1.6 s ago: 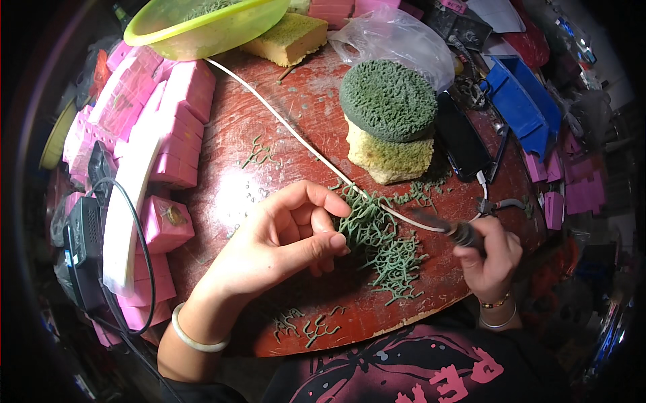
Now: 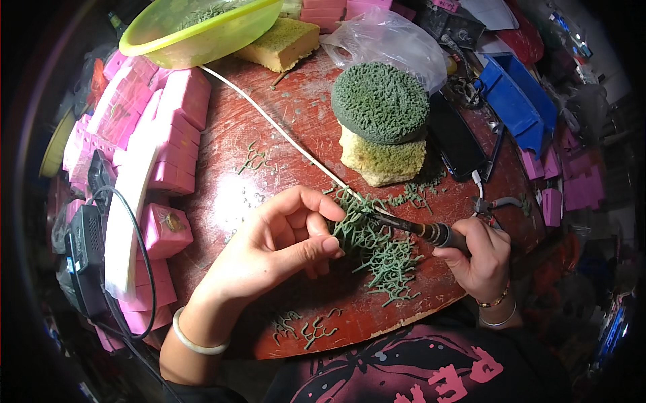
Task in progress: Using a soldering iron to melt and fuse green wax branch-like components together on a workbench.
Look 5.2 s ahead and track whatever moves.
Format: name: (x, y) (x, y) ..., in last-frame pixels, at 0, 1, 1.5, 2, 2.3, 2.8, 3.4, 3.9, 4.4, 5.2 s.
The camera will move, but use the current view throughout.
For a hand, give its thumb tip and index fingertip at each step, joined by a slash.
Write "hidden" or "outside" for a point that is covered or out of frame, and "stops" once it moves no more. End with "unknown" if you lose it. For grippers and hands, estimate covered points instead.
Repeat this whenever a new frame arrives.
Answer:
soldering iron: (432, 233) (444, 200) (445, 227) (432, 233) (450, 228) (447, 198) (448, 198) (447, 200) (440, 238) (431, 252)
right hand: (427, 253)/(455, 234) (445, 218)/(467, 216) (438, 239)/(465, 226) (428, 252)/(455, 235) (437, 244)/(464, 230) (447, 217)/(467, 215) (448, 217)/(468, 214) (447, 220)/(467, 215) (431, 257)/(459, 237) (424, 270)/(454, 247)

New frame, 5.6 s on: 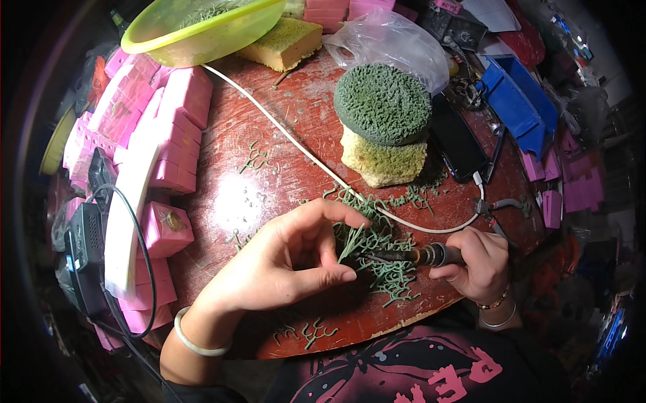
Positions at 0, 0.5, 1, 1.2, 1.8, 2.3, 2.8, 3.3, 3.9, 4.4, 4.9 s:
soldering iron: (428, 255) (426, 255) (424, 254) (428, 252) (455, 214) (447, 202) (445, 202) (444, 202) stops
green wax branch: (351, 242) (351, 242) (351, 242) (351, 242) (351, 242) (322, 216) (313, 217) (313, 217) (313, 217) hidden hidden
green wax branch: hidden hidden hidden hidden hidden hidden hidden hidden (301, 262) (335, 236) (340, 246)
left hand: (349, 284)/(361, 226) (351, 285)/(363, 226) (352, 284)/(361, 227) (352, 284)/(361, 227) (352, 284)/(361, 229) (339, 246)/(330, 207) (301, 241)/(285, 225) (286, 248)/(276, 235) (302, 252)/(293, 243) (329, 224)/(332, 211) (334, 248)/(337, 243)
right hand: (422, 274)/(451, 251) (421, 275)/(450, 250) (420, 273)/(449, 251) (421, 272)/(450, 249) (438, 237)/(465, 228) (446, 221)/(468, 219) unknown

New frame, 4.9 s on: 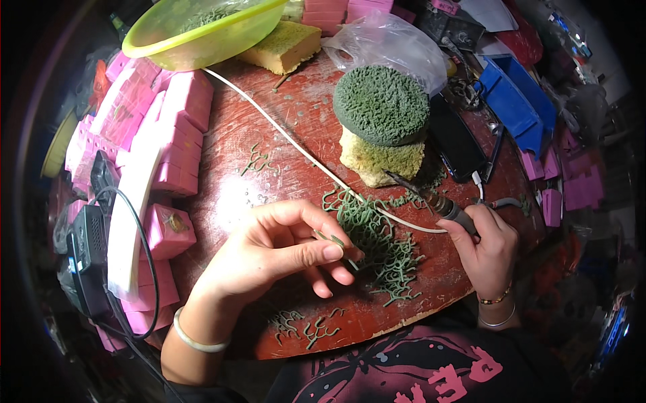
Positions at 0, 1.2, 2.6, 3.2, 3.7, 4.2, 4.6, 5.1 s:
soldering iron: (441, 206) (450, 220) (431, 241) (429, 241) (459, 227) (450, 213) (434, 240) (433, 240)
green wax branch: (340, 247) (347, 234) stops
left hand: (334, 249)/(337, 244) (338, 271)/(350, 233) (338, 268)/(350, 209) stops
right hand: (443, 222)/(466, 223) (446, 236)/(469, 221) (427, 260)/(454, 239) (426, 260)/(454, 239) (441, 244)/(468, 230) (444, 232)/(470, 222) (430, 258)/(456, 236) (429, 259)/(454, 235)

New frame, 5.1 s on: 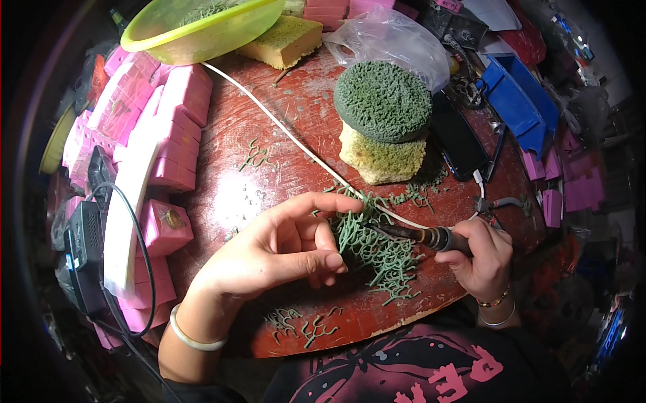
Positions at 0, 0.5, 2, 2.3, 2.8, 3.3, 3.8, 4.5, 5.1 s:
soldering iron: (433, 238) (431, 238) (427, 238) (425, 239) (425, 239) (426, 239) (451, 222) (451, 201) (444, 201)
right hand: (429, 257)/(455, 234) (427, 256)/(454, 235) (425, 257)/(453, 236) (425, 257)/(453, 236) (424, 257)/(451, 236) (424, 257)/(451, 236) (440, 241)/(467, 228) (447, 219)/(470, 216) (446, 219)/(465, 214)

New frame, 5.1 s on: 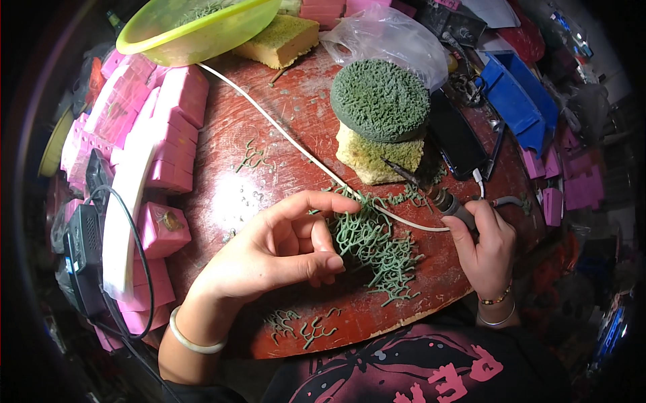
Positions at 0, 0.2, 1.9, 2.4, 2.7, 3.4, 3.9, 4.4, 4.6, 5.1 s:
green wax branch: (348, 231) (348, 230) (332, 213) (314, 209) (316, 206) (329, 215) (330, 217) (332, 218) (319, 206) (316, 210)
left hand: (338, 269)/(349, 207) (336, 268)/(348, 208) (330, 261)/(338, 197) (321, 248)/(331, 180) (318, 253)/(323, 178) (339, 251)/(339, 195) (340, 254)/(340, 198) (342, 252)/(339, 199) (317, 222)/(302, 182) (273, 264)/(264, 246)

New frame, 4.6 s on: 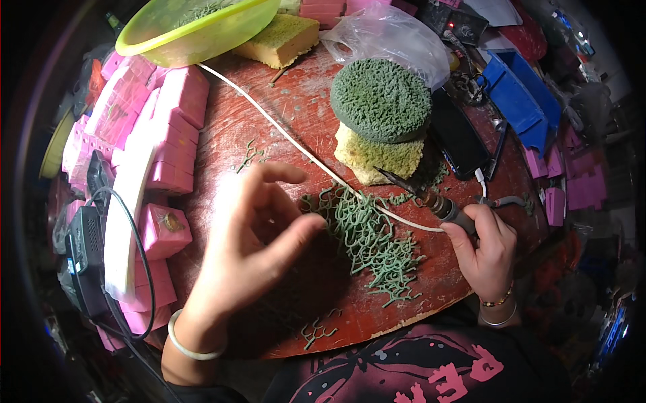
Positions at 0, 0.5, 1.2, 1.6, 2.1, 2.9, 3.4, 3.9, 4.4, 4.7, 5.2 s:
soldering iron: (439, 205) (436, 204) (440, 205) (441, 205) (444, 200) (445, 201) (446, 201) (444, 201) (447, 204) (436, 232) (433, 230)
green wax branch: hidden hidden (261, 237) (264, 206) (321, 204) (315, 199) (319, 201) (326, 204) (328, 205) (341, 216) (345, 217)
left hand: (317, 223)/(302, 182) (274, 264)/(265, 246) (241, 226)/(242, 218) (242, 207)/(236, 197) (303, 215)/(306, 202) (304, 219)/(319, 181) (310, 224)/(322, 184) (323, 234)/(328, 183) (325, 234)/(325, 188) (330, 244)/(337, 201) (339, 248)/(340, 200)

